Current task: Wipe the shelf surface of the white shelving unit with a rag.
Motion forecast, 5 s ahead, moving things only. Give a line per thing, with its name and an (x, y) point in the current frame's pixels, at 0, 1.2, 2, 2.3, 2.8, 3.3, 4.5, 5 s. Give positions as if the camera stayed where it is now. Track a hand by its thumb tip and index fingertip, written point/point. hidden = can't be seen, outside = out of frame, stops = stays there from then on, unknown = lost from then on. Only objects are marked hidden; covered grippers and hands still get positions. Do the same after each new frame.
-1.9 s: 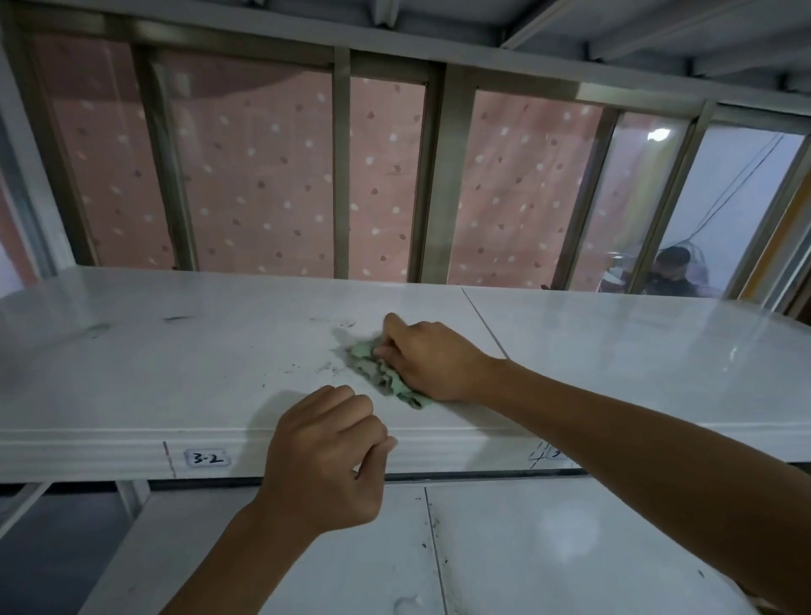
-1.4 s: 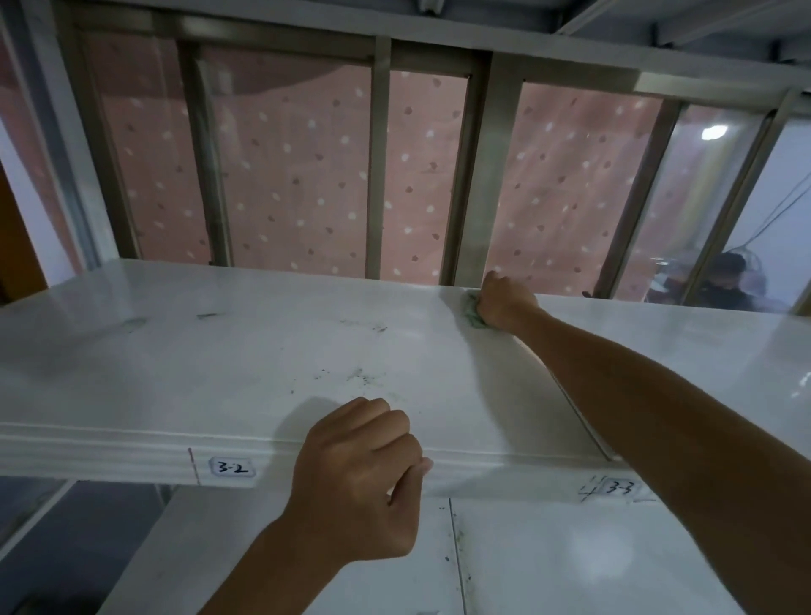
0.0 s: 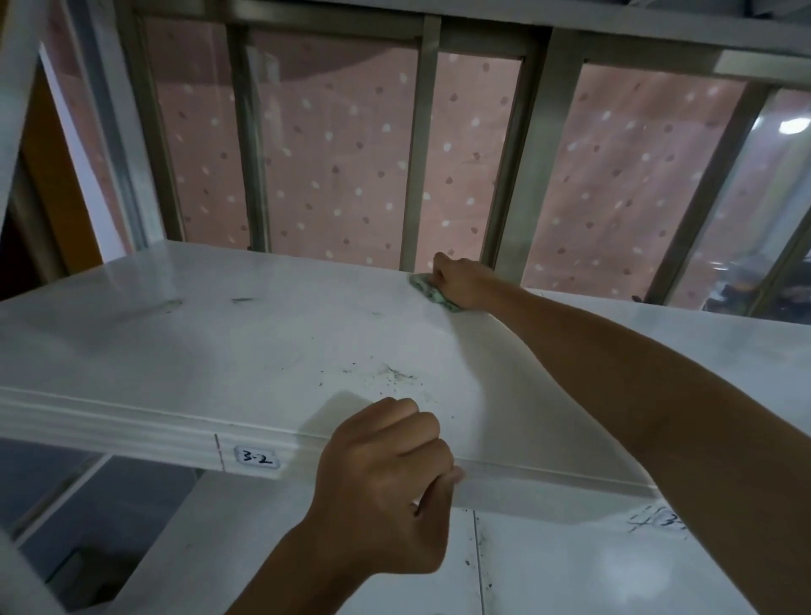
green rag: (433, 292) (459, 329) (540, 388) (552, 391) (384, 409) (496, 405) (423, 302) (304, 345)
left hand: (443, 450)/(422, 479) (359, 455)/(361, 447) (265, 439)/(296, 448) (256, 458)/(297, 450) (267, 458)/(305, 449) (257, 462)/(302, 454) (231, 342)/(183, 416) (217, 341)/(170, 415)
right hand: (435, 273)/(444, 275) (455, 310)/(469, 312) (552, 363)/(568, 372) (561, 366)/(585, 380) (391, 374)/(416, 381) (514, 377)/(537, 381) (422, 280)/(441, 277) (297, 320)/(311, 315)

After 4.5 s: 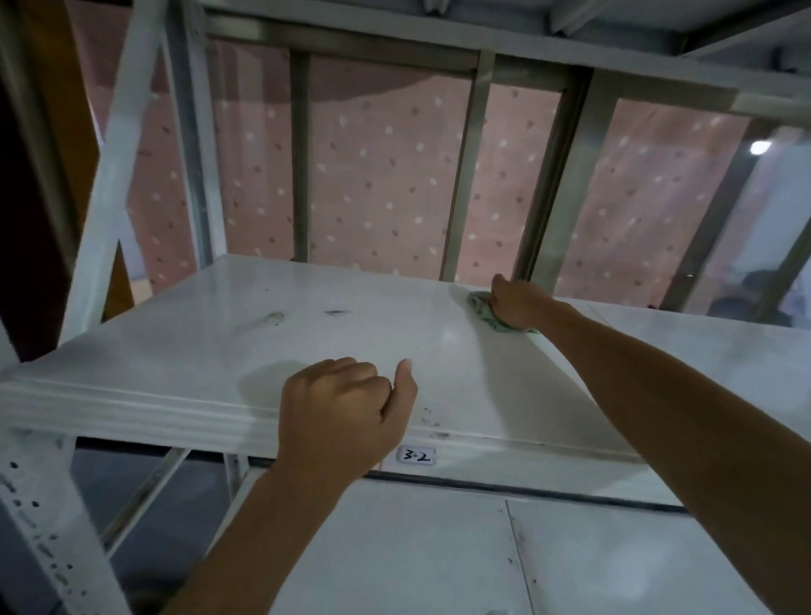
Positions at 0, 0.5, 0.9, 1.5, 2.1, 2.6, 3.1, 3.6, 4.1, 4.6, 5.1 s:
green rag: (488, 313) (408, 355) (420, 329) (339, 312) (360, 346) (319, 281) (254, 353) (287, 294) (209, 279) (123, 368) (154, 340)
left hand: (395, 353)/(365, 419) (379, 352)/(349, 420) (381, 356)/(352, 420) (372, 362)/(342, 425) (374, 362)/(351, 428) (372, 368)/(347, 436) (286, 408)/(281, 413) (289, 420)/(286, 408) (270, 428)/(280, 409) (270, 424)/(277, 415) (75, 366)/(78, 362)
right hand: (490, 292)/(502, 289) (403, 332)/(411, 327) (420, 302)/(430, 304) (336, 297)/(348, 291) (351, 320)/(362, 315) (315, 269)/(315, 249) (242, 339)/(251, 335) (286, 273)/(299, 273) (203, 267)/(216, 268) (101, 353)/(90, 358) (139, 326)/(136, 325)

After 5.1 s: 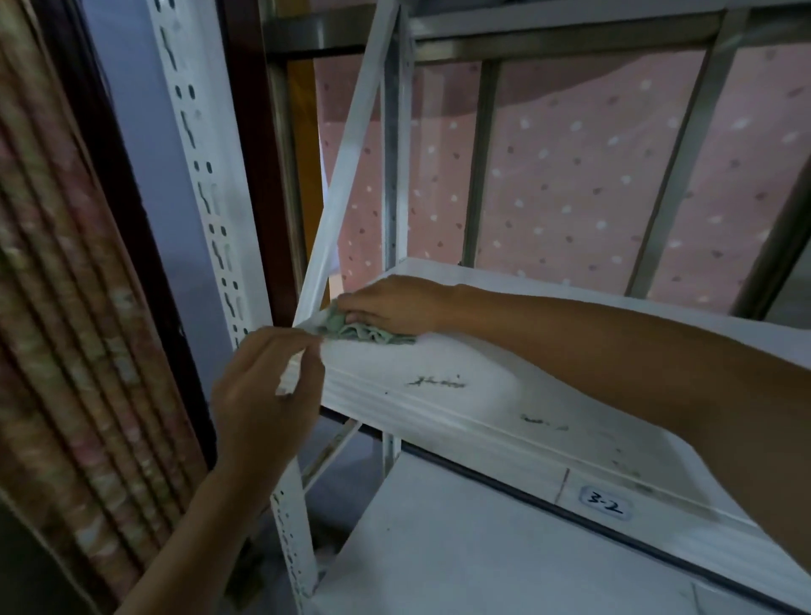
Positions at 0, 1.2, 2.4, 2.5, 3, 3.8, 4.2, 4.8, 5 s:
green rag: (355, 330) (419, 352) outside outside outside (364, 377) (330, 397) (613, 495) outside
left hand: (313, 345)/(313, 342) (332, 367)/(334, 376) (347, 363)/(347, 389) (349, 370)/(350, 391) (357, 379)/(358, 393) (310, 372)/(325, 366) (268, 348)/(289, 347) (553, 417)/(575, 418) (757, 475)/(784, 485)
right hand: (347, 317)/(344, 316) (410, 334)/(414, 337) outside outside outside (371, 346)/(386, 348) (316, 349)/(329, 351) (598, 406)/(614, 401) outside

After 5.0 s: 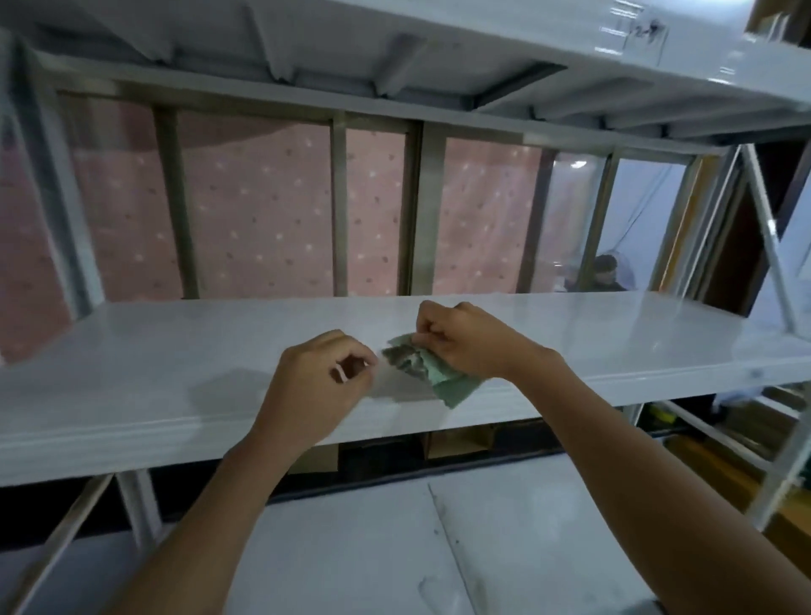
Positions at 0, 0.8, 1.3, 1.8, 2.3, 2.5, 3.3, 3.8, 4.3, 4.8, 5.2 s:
green rag: (431, 369) (406, 380) (455, 350) (370, 358) (445, 325) (431, 309) (390, 381) (344, 396) (184, 415) outside (103, 341)
left hand: (367, 369)/(374, 367) (399, 376)/(391, 387) (375, 388)/(362, 412) (385, 347)/(357, 391) (378, 348)/(347, 391) (376, 343)/(345, 393) (332, 337)/(338, 383) (201, 387)/(211, 444) (59, 479)/(29, 570) outside outside
right hand: (418, 331)/(427, 331) (409, 357)/(411, 347) (466, 329)/(472, 323) (371, 345)/(376, 341) (447, 306)/(457, 302) (432, 294)/(439, 291) (378, 361)/(382, 358) (356, 364)/(360, 362) (180, 381)/(194, 376) outside (94, 299)/(111, 300)

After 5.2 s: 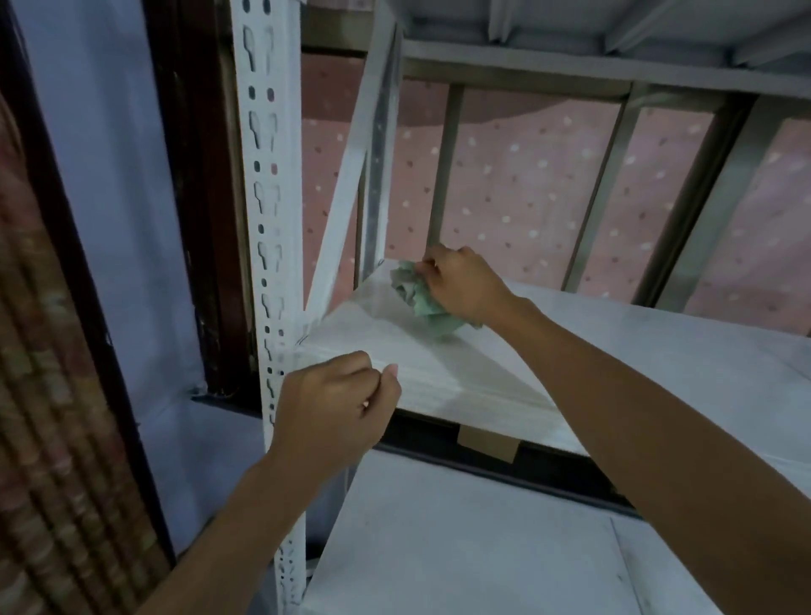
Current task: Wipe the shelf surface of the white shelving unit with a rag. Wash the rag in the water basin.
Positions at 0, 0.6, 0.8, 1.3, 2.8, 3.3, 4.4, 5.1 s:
green rag: (423, 301) (401, 271) (392, 275) (354, 327) outside outside outside outside
left hand: (384, 356)/(354, 409) (443, 330)/(424, 345) (436, 322)/(422, 339) (378, 341)/(367, 359) (797, 482)/(805, 492) outside outside outside
right hand: (428, 264)/(433, 266) (400, 250)/(406, 253) (384, 255)/(391, 257) (345, 317)/(352, 317) outside outside outside outside

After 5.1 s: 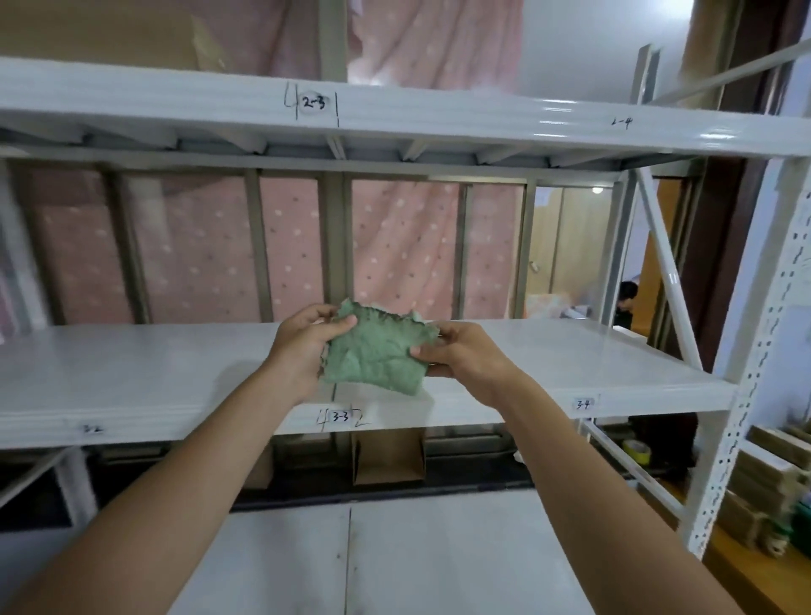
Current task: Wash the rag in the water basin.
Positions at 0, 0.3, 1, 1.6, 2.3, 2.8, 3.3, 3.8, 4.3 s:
green rag: (379, 347) (360, 327) (386, 314) (707, 374) outside outside outside outside outside
left hand: (356, 322)/(346, 317) (331, 316)/(320, 311) (356, 299)/(354, 296) (658, 364)/(660, 359) outside outside outside outside outside
right hand: (410, 352)/(409, 341) (390, 319)/(395, 316) (419, 303)/(424, 302) (754, 361)/(760, 362) outside outside outside outside outside

